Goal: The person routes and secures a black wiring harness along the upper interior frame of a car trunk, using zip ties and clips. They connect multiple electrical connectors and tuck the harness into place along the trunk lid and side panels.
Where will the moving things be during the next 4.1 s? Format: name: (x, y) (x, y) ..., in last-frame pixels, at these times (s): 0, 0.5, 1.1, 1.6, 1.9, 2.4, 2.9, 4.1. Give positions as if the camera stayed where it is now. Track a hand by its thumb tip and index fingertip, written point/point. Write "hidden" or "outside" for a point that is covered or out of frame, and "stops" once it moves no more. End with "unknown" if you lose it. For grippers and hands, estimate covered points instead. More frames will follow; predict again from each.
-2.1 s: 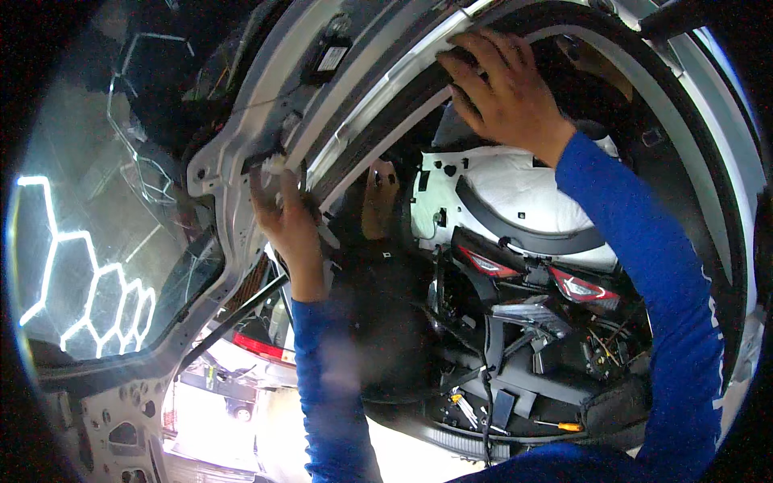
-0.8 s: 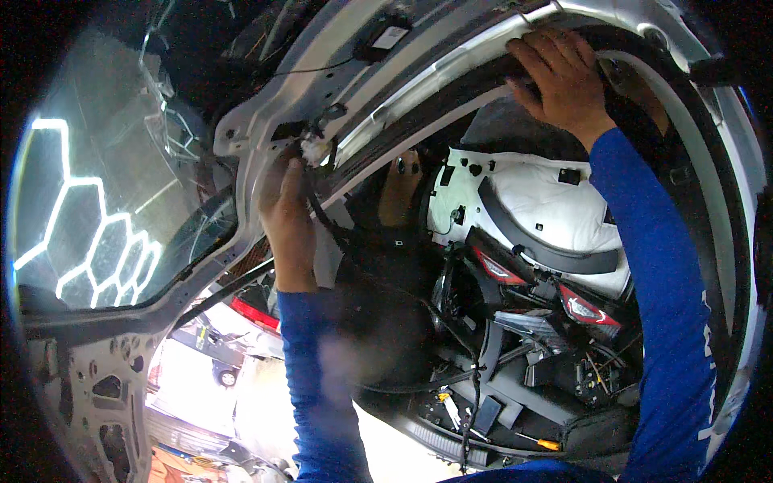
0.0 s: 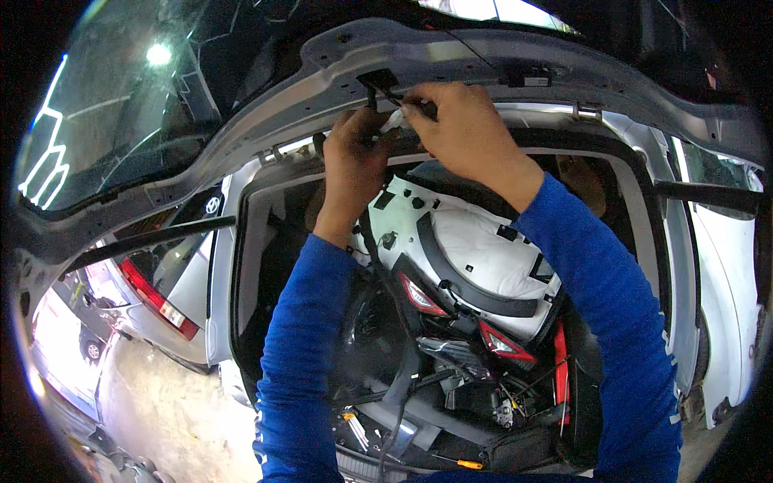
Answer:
black wiring harness: (368, 217) (389, 227) (378, 248) (383, 246) (425, 241) (455, 228) (490, 203) (485, 190)
left hand: (390, 132)/(384, 119) (407, 130)/(398, 119) (410, 129)/(401, 118) (425, 167)/(409, 148) (426, 144)/(407, 118) (393, 135)/(383, 128) (364, 150)/(367, 145) (379, 130)/(383, 123)
right hand: (403, 108)/(407, 96) (411, 116)/(429, 112) (416, 112)/(443, 115) (415, 77)/(426, 92) (437, 128)/(441, 87) (442, 173)/(441, 206) (415, 108)/(427, 137) (405, 85)/(424, 96)

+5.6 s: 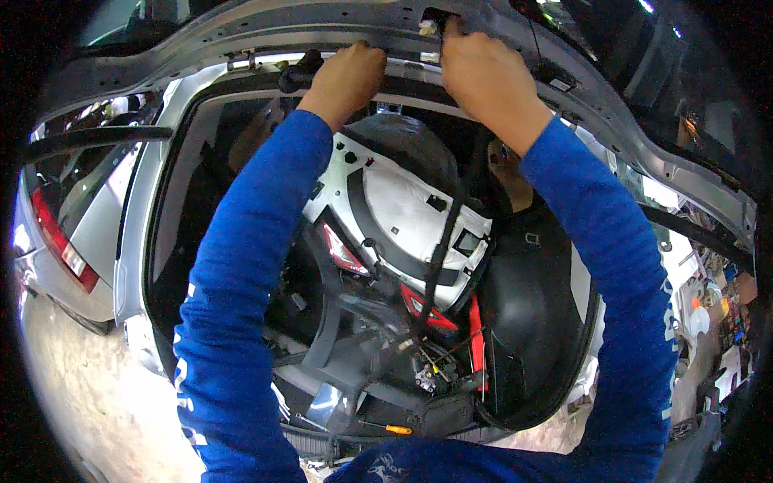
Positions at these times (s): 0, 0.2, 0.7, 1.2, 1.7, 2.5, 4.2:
black wiring harness: (466, 179) (456, 161) (441, 164) (442, 183) (408, 171) (385, 158) (378, 400)
left hand: (371, 72)/(370, 73) (363, 81)/(361, 81) (383, 69)/(379, 73) (359, 74)/(358, 71) (353, 90)/(345, 78) (373, 61)/(357, 60) (359, 442)/(348, 437)
right hand: (448, 59)/(454, 33) (434, 54)/(440, 39) (430, 31)/(449, 33) (438, 70)/(450, 41) (432, 34)/(437, 30) (379, 167)/(371, 173) (479, 88)/(469, 104)

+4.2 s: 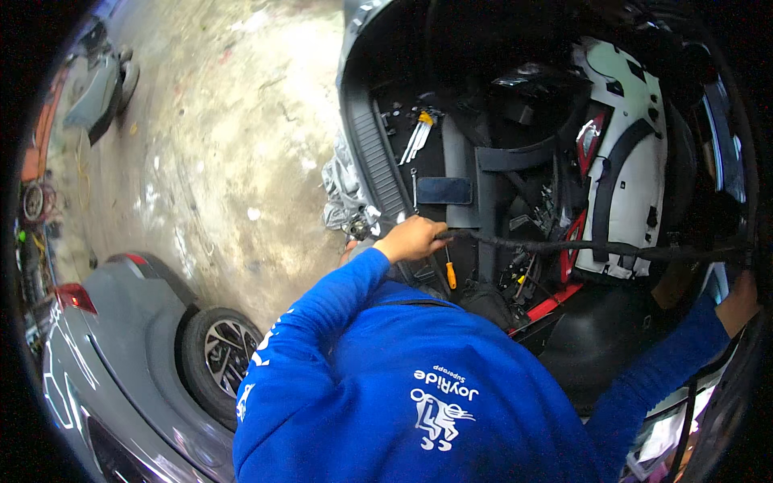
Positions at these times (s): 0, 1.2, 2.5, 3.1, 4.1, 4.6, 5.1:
black wiring harness: (543, 246) (457, 262) (630, 330) (584, 258) hidden hidden (753, 304)
left hand: (452, 244)/(447, 230) (426, 296)/(418, 275) (562, 335)/(574, 310) (548, 213)/(560, 196) (730, 148)/(741, 150) unknown

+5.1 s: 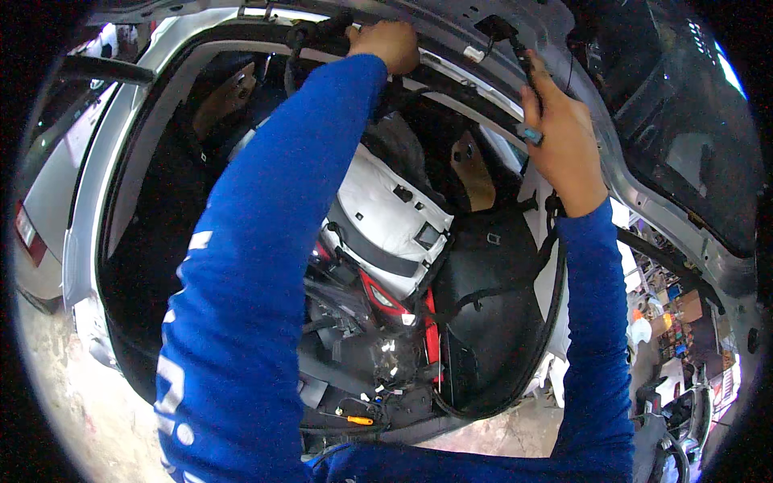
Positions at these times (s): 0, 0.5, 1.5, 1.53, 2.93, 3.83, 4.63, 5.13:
black wiring harness: (540, 151) (545, 178) (510, 181) (506, 193) (514, 196) (494, 196) (492, 177) (494, 210)
left hand: (399, 57)/(401, 47) (419, 59)/(415, 60) (392, 69)/(393, 63) (390, 69)/(391, 65) (363, 198)/(370, 157) (394, 82)/(380, 71) (403, 85)/(400, 96) (407, 72)/(382, 51)
right hand: (529, 108)/(533, 58) (528, 84)/(524, 65) (520, 86)/(526, 58) (512, 82)/(517, 55) (531, 69)/(537, 60) (498, 65)/(502, 57) (495, 109)/(521, 84) (512, 100)/(517, 71)

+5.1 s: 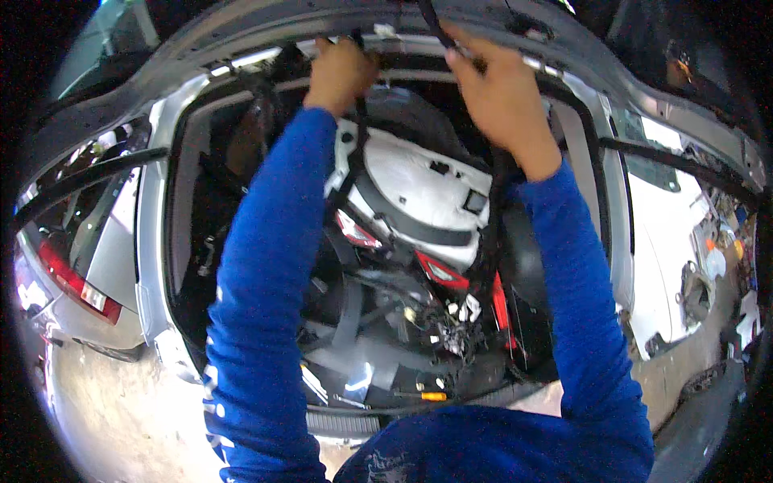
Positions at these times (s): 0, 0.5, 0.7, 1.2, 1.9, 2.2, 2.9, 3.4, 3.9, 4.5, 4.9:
black wiring harness: (498, 163) (476, 169) (453, 166) (469, 136) (492, 135) (494, 115) (512, 100) (522, 67) (580, 118) (549, 119) (520, 134)
left hand: (374, 62)/(347, 53) (328, 50)/(316, 47) (329, 59)/(318, 47) (339, 70)/(329, 61) (362, 98)/(353, 87) (368, 74)/(348, 71) (388, 57)/(380, 58) (424, 36)/(421, 50) (358, 57)/(357, 58) (365, 49)/(353, 55) (360, 52)/(360, 46)
right hand: (449, 52)/(443, 22) (447, 50)/(443, 42) (421, 51)/(423, 44) (461, 85)/(459, 50) (468, 69)/(472, 81) (476, 55)/(485, 42) (446, 15)/(454, 8) outside (515, 28)/(517, 13) (493, 6)/outside (466, 17)/(476, 7)

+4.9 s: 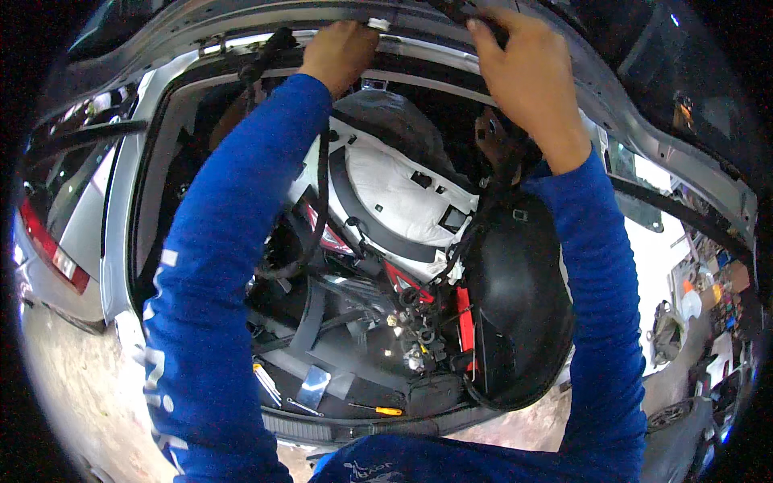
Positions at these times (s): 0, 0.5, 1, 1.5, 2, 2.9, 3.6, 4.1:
black wiring harness: (510, 157) (463, 146) (487, 157) (473, 142) (416, 130) (484, 140) (475, 124) (434, 100)
left hand: (357, 48)/(358, 42) (351, 49)/(344, 44) (364, 40)/(341, 38) (383, 51)/(371, 44) (357, 69)/(351, 65) (354, 142)/(342, 106) (364, 45)/(358, 43) (355, 40)/(343, 33)
right hand: (472, 23)/(486, 14) outside/(448, 4) (473, 28)/(475, 22) (455, 7)/(456, 5) (427, 146)/(441, 121) (461, 12)/outside (450, 13)/outside (436, 32)/(448, 11)

